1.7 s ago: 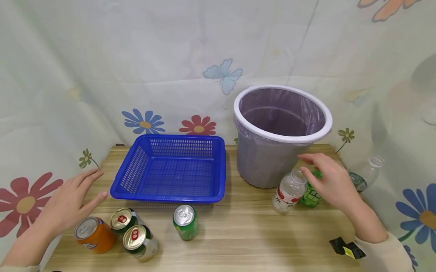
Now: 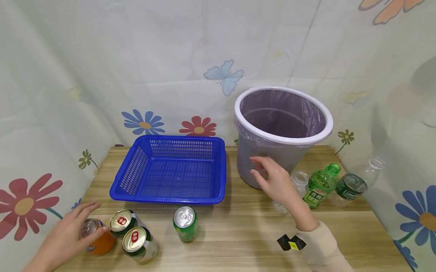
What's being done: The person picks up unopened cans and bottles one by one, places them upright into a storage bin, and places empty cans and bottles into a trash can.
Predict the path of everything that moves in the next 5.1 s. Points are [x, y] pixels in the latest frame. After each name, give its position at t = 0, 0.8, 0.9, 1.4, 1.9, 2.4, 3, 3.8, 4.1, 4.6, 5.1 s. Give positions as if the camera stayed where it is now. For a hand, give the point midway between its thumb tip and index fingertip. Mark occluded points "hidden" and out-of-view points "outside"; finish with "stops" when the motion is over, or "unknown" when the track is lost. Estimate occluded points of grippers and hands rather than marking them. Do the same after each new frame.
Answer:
left hand: [112, 214] [115, 221] [115, 222] [115, 225] [114, 227] [112, 228] [112, 229] stops
right hand: [253, 165] [241, 169] [240, 170] [234, 170] [231, 169] [227, 168] [225, 168] stops

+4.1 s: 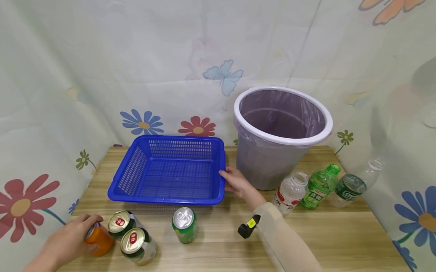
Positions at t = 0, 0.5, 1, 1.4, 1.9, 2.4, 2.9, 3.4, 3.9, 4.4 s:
orange soda can: [98, 238] [98, 238] [98, 238] [97, 235] [93, 227] [88, 220] [84, 211] [86, 203] [89, 193] [103, 186]
left hand: [109, 231] [109, 232] [108, 232] [108, 231] [104, 223] [99, 217] [96, 208] [98, 200] [99, 190] [113, 183]

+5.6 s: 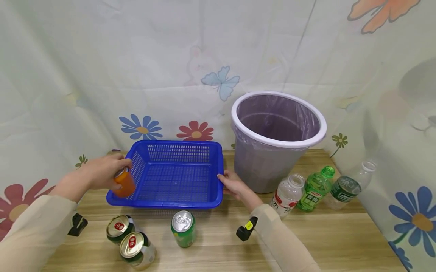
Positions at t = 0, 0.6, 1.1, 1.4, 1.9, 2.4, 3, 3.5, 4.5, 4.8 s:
orange soda can: [123, 183] [130, 182] [133, 182] [135, 182] [139, 180] [142, 177] [146, 175] [146, 176] [148, 169] [150, 166]
left hand: [133, 178] [140, 177] [144, 178] [145, 177] [148, 176] [151, 173] [155, 171] [155, 169] [156, 161] [158, 158]

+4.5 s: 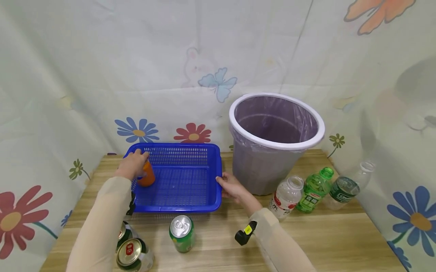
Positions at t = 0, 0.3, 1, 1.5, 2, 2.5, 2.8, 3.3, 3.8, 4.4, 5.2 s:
orange soda can: [145, 173] [146, 169] [147, 166] stops
left hand: [153, 164] [155, 161] [156, 159] [156, 157] [157, 156] [157, 155] [157, 155] [158, 155] [157, 157] [154, 161] [142, 183]

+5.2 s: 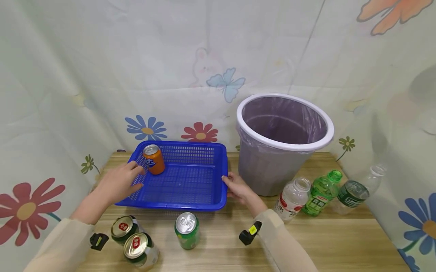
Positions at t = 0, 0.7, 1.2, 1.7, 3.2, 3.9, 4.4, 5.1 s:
left hand: [149, 179] [135, 203] [130, 220] [136, 226] [141, 230] [141, 231] [140, 230] [131, 227]

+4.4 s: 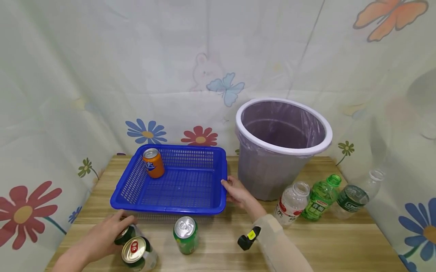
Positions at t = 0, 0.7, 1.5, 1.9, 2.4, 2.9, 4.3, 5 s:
green and white beer can with gold top: [125, 233] [117, 233] [108, 226] [105, 220] [103, 209] [107, 195] [129, 180] [140, 175]
left hand: [139, 234] [129, 231] [119, 223] [116, 216] [113, 207] [117, 194] [137, 177] [148, 173]

